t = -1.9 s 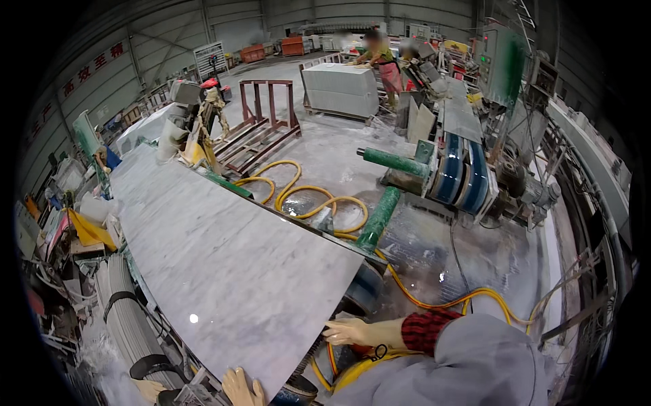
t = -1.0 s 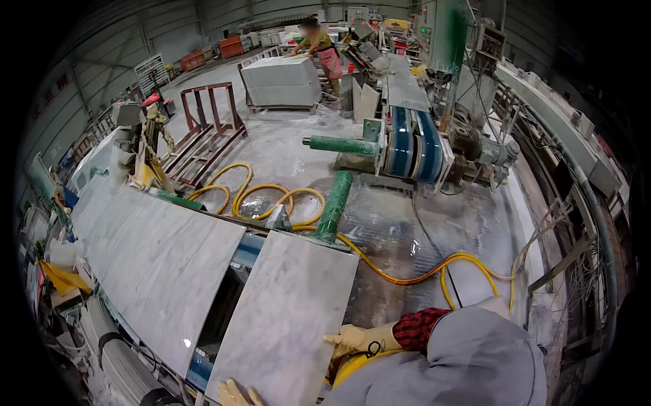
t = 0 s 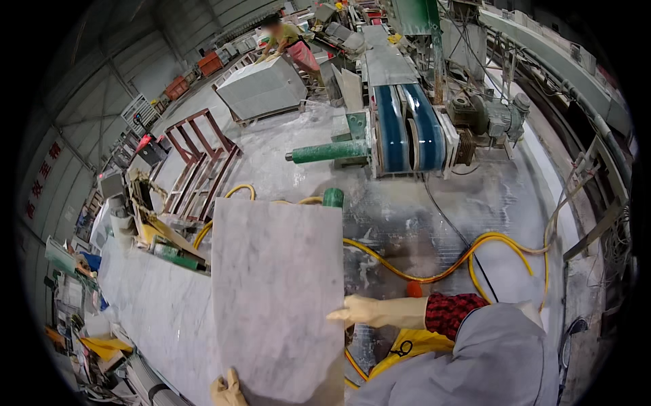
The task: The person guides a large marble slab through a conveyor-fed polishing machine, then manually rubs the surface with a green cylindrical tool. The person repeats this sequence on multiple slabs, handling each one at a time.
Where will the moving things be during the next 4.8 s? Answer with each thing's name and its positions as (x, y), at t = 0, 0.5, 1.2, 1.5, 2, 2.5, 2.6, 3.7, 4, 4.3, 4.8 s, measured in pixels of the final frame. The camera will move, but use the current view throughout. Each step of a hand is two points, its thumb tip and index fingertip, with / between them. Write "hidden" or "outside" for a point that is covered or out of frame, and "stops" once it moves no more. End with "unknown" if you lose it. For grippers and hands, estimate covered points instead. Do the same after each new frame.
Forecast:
white-grey marble slab: (279, 299) (409, 122) (406, 110) (395, 100) (400, 82) (403, 91) (402, 92) (398, 72) (397, 66) (392, 50) (386, 49)
left hand: (235, 372)/(230, 379) (346, 233)/(348, 248) (375, 197)/(370, 208) (375, 192)/(370, 194) (380, 183)/(381, 191) (379, 179)/(384, 191) (379, 180)/(383, 192) (380, 163)/(384, 176) (377, 164)/(380, 178) (371, 175)/(375, 188) (354, 192)/(358, 202)
right hand: (330, 318)/(338, 315) (410, 171)/(408, 171) (448, 195)/(443, 184) (447, 208)/(444, 215) (440, 182)/(440, 180) (439, 194)/(433, 201) (438, 195)/(434, 199) (436, 158)/(430, 171) (436, 156)/(436, 170) (404, 142)/(405, 147) (384, 147)/(376, 136)

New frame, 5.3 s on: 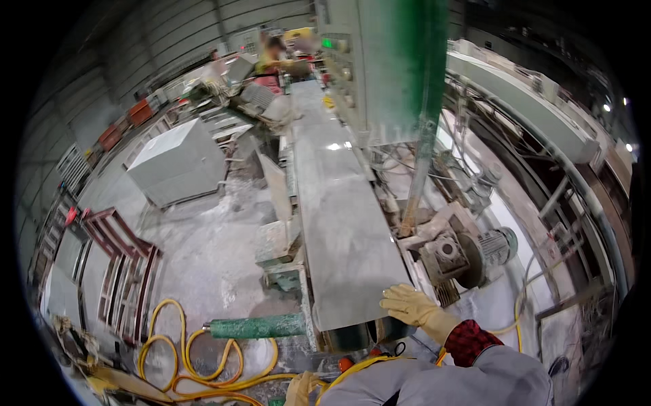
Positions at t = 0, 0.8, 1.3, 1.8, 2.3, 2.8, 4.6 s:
white-grey marble slab: (351, 244) (371, 252) (360, 245) (350, 256) (345, 251) (319, 247) (319, 247)
left hand: (304, 368)/(309, 370) (298, 358)/(300, 359) (285, 377)/(288, 375) outside outside outside unknown
right hand: (391, 312)/(382, 303) (371, 307)/(370, 295) (365, 306)/(365, 290) (366, 303)/(360, 289) (368, 279)/(363, 265) outside outside

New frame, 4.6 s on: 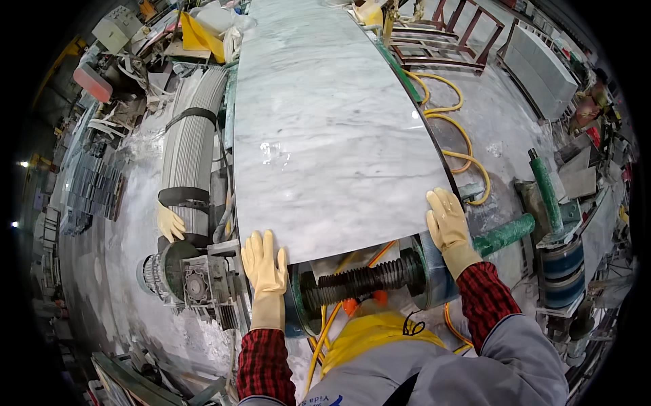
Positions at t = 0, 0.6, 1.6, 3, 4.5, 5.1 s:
left hand: (282, 250)/(267, 232) (281, 250)/(266, 233) (281, 258)/(265, 242) (281, 263)/(266, 248) (283, 268)/(267, 253) (283, 270)/(268, 255)
right hand: (431, 213)/(432, 195) (429, 212)/(431, 194) (430, 210)/(431, 194) (433, 214)/(433, 199) (436, 220)/(435, 206) (436, 222)/(436, 208)

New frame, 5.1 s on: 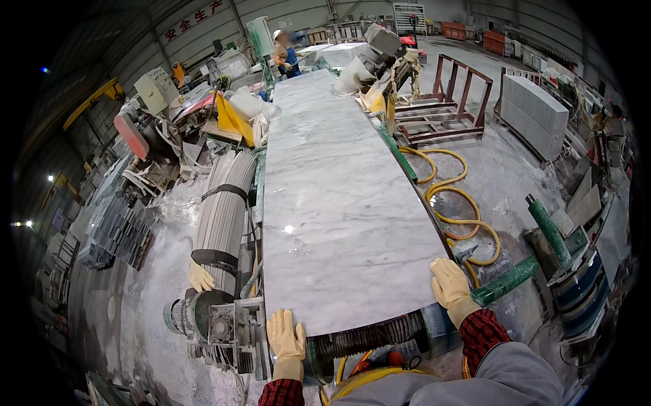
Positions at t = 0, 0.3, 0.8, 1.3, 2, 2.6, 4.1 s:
left hand: (300, 326)/(287, 312) (300, 327)/(287, 313) (301, 329)/(288, 315) (301, 330)/(289, 317) (301, 332)/(289, 319) (301, 335)/(289, 322) (301, 341)/(290, 328)
right hand: (435, 279)/(434, 267) (436, 280)/(434, 266) (436, 282)/(435, 269) (438, 283)/(436, 270) (439, 285)/(437, 273) (439, 288)/(438, 274) (441, 293)/(440, 280)

